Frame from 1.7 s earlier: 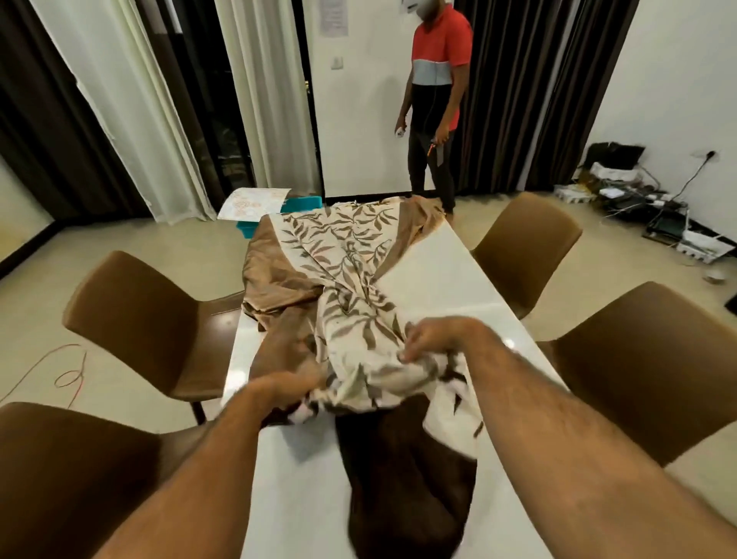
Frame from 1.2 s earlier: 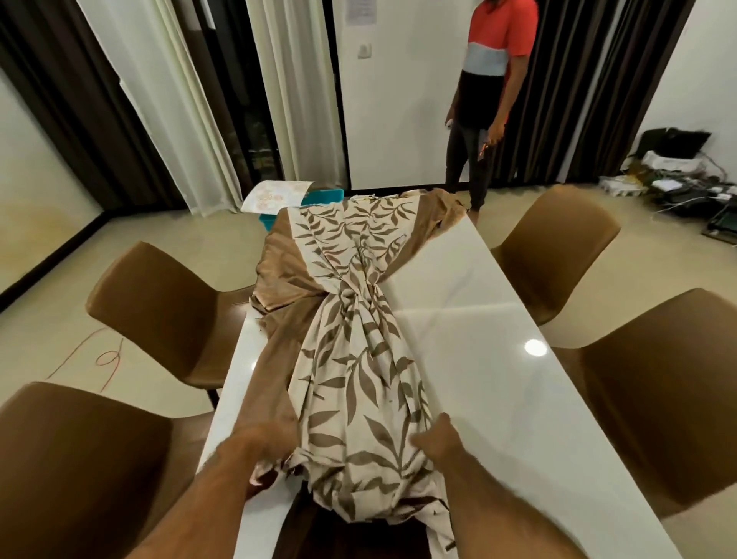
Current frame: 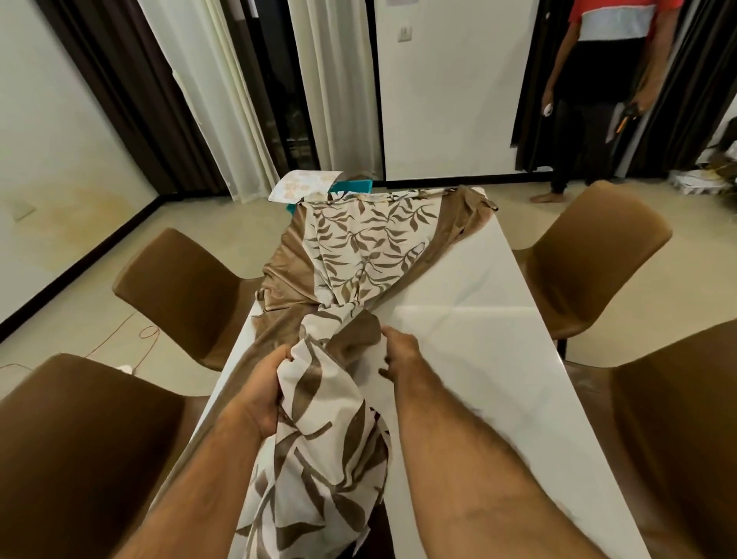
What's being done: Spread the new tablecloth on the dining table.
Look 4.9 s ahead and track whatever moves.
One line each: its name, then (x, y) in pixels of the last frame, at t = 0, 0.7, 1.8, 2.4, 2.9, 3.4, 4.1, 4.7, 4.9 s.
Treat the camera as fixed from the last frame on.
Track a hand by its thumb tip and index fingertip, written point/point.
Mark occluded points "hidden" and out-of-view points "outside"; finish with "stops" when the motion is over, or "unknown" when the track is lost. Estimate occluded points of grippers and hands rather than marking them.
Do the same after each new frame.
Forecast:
brown and cream leaf-patterned tablecloth: (334, 328) (339, 344) (365, 382) (381, 390) (365, 381) (357, 383) (365, 386) (368, 361) (368, 341)
left hand: (306, 344)/(327, 358) (338, 395)/(332, 413) (433, 429)/(443, 451) (325, 543)/(302, 510) (287, 496)/(256, 473) (277, 481)/(254, 464) (338, 493)/(325, 500) (318, 401)/(303, 386) (330, 369)/(312, 356)
right hand: (376, 329)/(379, 338) (440, 272)/(428, 281) (437, 399)/(426, 415) (586, 456)/(625, 465) (428, 470)/(454, 443) (441, 471)/(463, 441) (426, 432)/(458, 442) (434, 378)/(442, 359) (431, 358)/(444, 342)

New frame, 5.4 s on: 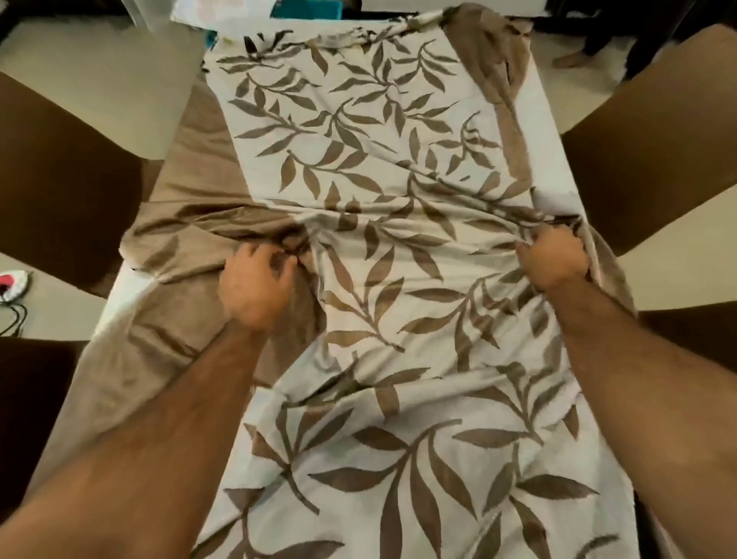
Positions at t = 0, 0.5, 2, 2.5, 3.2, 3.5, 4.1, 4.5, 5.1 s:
brown and cream leaf-patterned tablecloth: (380, 265) (347, 237) (381, 292) (387, 406) (403, 441) (418, 443) (439, 475) (408, 444) (398, 423)
left hand: (292, 258)/(277, 251) (159, 280)/(142, 271) (347, 323)/(323, 286) outside/(321, 493) outside outside/(338, 548) outside/(351, 516) (348, 541)/(304, 478) (481, 548)/(445, 476)
right hand: (518, 243)/(537, 237) (461, 253)/(492, 239) (449, 309)/(481, 278) (569, 528)/(595, 478) outside outside outside (577, 545)/(595, 479) (549, 437)/(575, 389)

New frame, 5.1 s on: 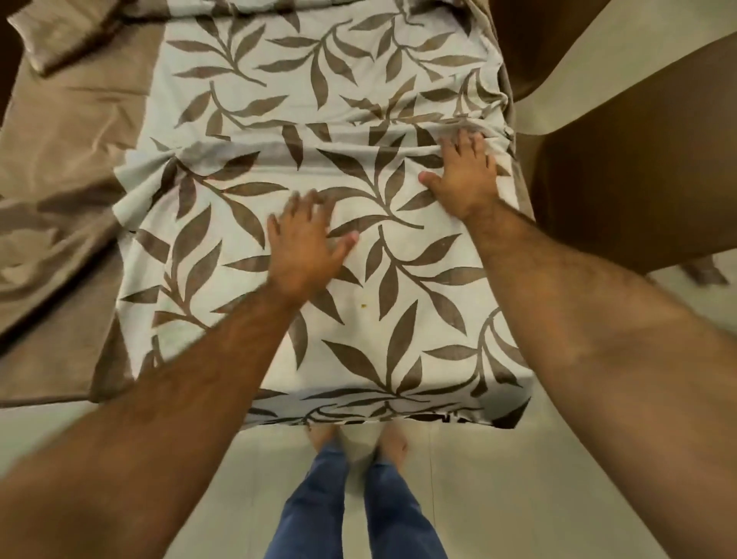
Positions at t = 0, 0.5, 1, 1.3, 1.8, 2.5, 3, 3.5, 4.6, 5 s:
brown and cream leaf-patterned tablecloth: (288, 150) (296, 128) (285, 122) (297, 119) (313, 129) (310, 131) (329, 114) (320, 114) (309, 119) (315, 99)
left hand: (354, 232)/(331, 193) (373, 251)/(347, 215) (374, 287)/(350, 232) (243, 267)/(226, 248) (91, 275)/(47, 242) (63, 257)/(19, 236) (51, 268)/outside (64, 249)/outside (144, 114)/(104, 96) (122, 37)/(100, 37)
right hand: (421, 170)/(446, 136) (438, 294)/(473, 256) (439, 296)/(472, 239) (403, 277)/(429, 234) (315, 245)/(357, 197) (299, 229)/(358, 193) (298, 240)/(345, 197) (301, 239)/(352, 197) (342, 102)/(376, 76) (369, 32)/(397, 35)

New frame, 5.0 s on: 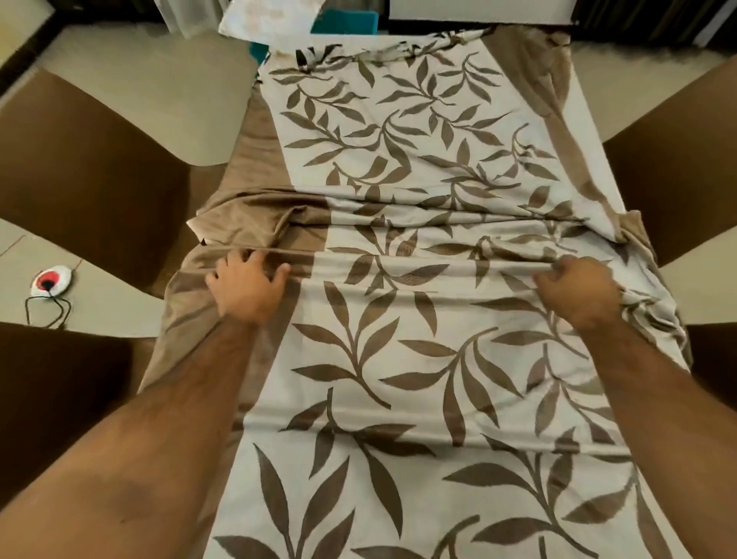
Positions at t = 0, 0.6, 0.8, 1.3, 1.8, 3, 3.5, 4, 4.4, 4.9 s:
brown and cream leaf-patterned tablecloth: (415, 254) (407, 243) (402, 241) (398, 246) stops
left hand: (288, 267)/(263, 258) (315, 223)/(282, 202) (312, 224)/(280, 201) (427, 301)/(412, 269) (540, 427)/(518, 377) outside outside outside outside outside
right hand: (532, 273)/(554, 268) (500, 230)/(532, 205) (507, 228)/(534, 205) (518, 292)/(537, 283) (623, 450)/(643, 411) outside outside outside outside outside

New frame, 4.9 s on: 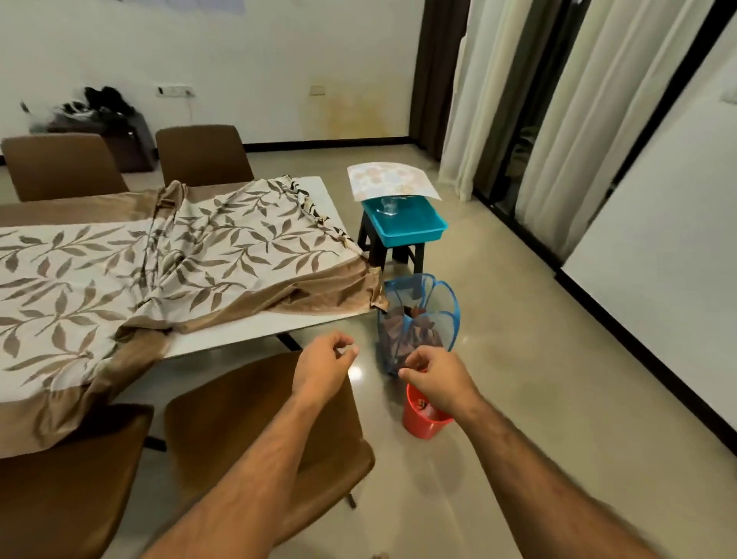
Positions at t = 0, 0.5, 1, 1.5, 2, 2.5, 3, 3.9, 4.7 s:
brown and cream leaf-patterned tablecloth: (161, 265) (161, 265) (220, 228) (276, 213) (316, 194) (326, 186) (324, 182) (282, 184) (251, 198)
left hand: (356, 346)/(353, 338) (375, 296)/(362, 283) (371, 293)/(358, 288) (387, 258)/(392, 271) (418, 243)/(411, 268) (409, 241)/(411, 239) (412, 251)/(413, 243) (350, 203)/(334, 213) (314, 205)/(293, 214)
right hand: (400, 370)/(405, 367) (412, 294)/(401, 278) (391, 272)/(375, 265) (387, 272)/(370, 268) (407, 246)/(410, 244) (406, 234)/(391, 236) (379, 213)/(365, 215) (344, 200)/(335, 203) (308, 191)/(302, 192)

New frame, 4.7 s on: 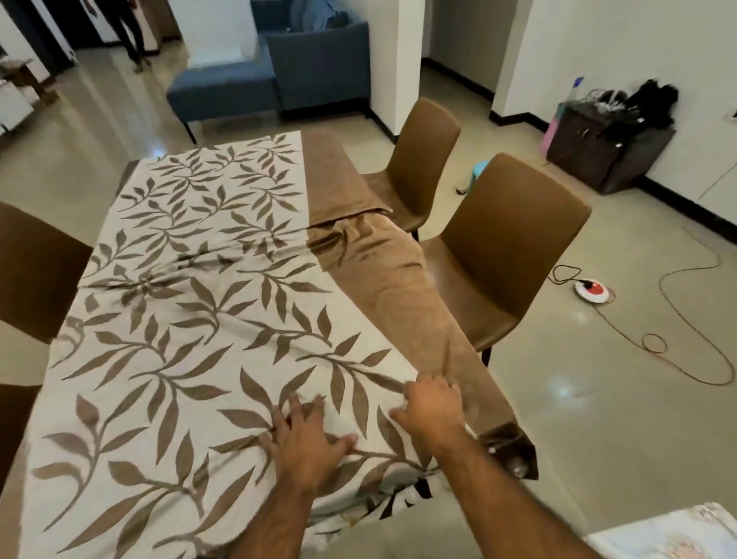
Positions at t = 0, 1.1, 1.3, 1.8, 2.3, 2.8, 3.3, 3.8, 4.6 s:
brown and cream leaf-patterned tablecloth: (236, 305) (266, 262) (269, 272) (264, 289) (229, 292) (238, 306) (215, 320) (219, 291) (239, 251)
left hand: (355, 427)/(317, 388) (374, 388)/(356, 355) (345, 382)/(310, 382) (257, 443)/(201, 425) (195, 486)/(139, 460) (252, 475)/(214, 429) (246, 477)/(210, 421) (243, 388)/(219, 379) (255, 334)/(213, 330)
right hand: (390, 405)/(402, 391) (426, 339)/(435, 317) (447, 342)/(458, 323) (381, 369)/(410, 337) (313, 423)/(351, 365) (323, 431)/(345, 380) (317, 430)/(344, 371) (319, 314)/(324, 304) (364, 258)/(376, 251)

